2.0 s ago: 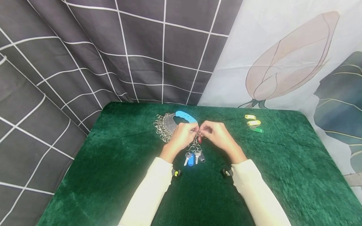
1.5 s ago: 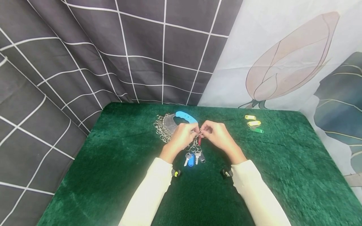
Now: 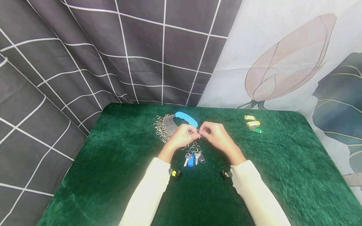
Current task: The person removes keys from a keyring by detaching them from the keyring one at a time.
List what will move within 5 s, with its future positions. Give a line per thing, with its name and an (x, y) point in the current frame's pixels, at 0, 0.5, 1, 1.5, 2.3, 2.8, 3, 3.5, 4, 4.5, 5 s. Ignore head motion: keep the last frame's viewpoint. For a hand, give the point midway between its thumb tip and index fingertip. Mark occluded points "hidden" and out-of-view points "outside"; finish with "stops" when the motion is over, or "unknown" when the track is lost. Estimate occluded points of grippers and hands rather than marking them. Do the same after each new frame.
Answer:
key with red tag: (200, 136) (200, 137) (199, 137) (199, 137) (199, 137) (198, 137) (198, 136) (201, 133) (212, 126) (223, 123) (239, 124)
left hand: (200, 137) (201, 137) (200, 137) (200, 137) (199, 137) (199, 137) (199, 137) (199, 138) (206, 138) (209, 141) (205, 140)
right hand: (202, 132) (202, 132) (203, 132) (202, 133) (202, 133) (201, 133) (202, 133) (206, 130) (218, 121) (231, 116) (248, 118)

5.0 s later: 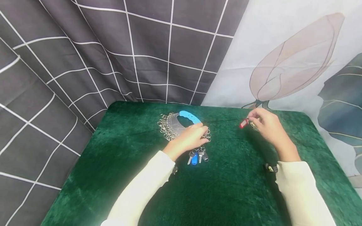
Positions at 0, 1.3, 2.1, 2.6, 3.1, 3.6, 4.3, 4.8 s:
key with red tag: (244, 124) (270, 137) (265, 137) (262, 138) stops
key with black tag: (203, 156) (203, 156) (203, 156) (203, 156) (203, 155) (204, 153) (209, 152) (207, 148)
left hand: (209, 139) (182, 148) (186, 146) (190, 143) (195, 143) (200, 146) (204, 143) (206, 143)
right hand: (253, 117) (271, 133) (249, 131) (215, 143) (208, 149) (210, 150) (212, 146) (210, 142)

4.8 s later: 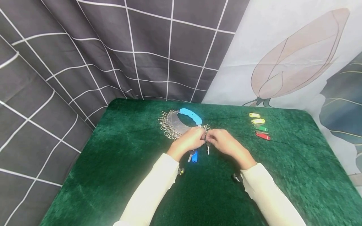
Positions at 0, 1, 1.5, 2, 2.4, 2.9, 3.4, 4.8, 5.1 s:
key with black tag: (208, 146) (204, 141) (203, 137) (202, 137) (203, 139) (202, 139) stops
left hand: (207, 141) (204, 134) (203, 131) (202, 131) (203, 131) (202, 129) (201, 134) stops
right hand: (210, 140) (206, 134) (206, 133) (203, 134) (205, 132) stops

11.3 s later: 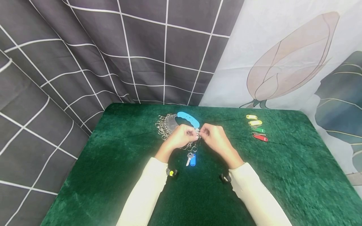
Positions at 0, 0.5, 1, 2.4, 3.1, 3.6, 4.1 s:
key with black tag: (200, 136) (206, 133) (217, 125) (262, 134) (275, 143) hidden hidden
left hand: (198, 140) (202, 140) (209, 144) (190, 142) (182, 145) (178, 149) (179, 148)
right hand: (204, 133) (210, 127) (223, 120) (271, 129) (282, 141) (260, 140) (253, 138)

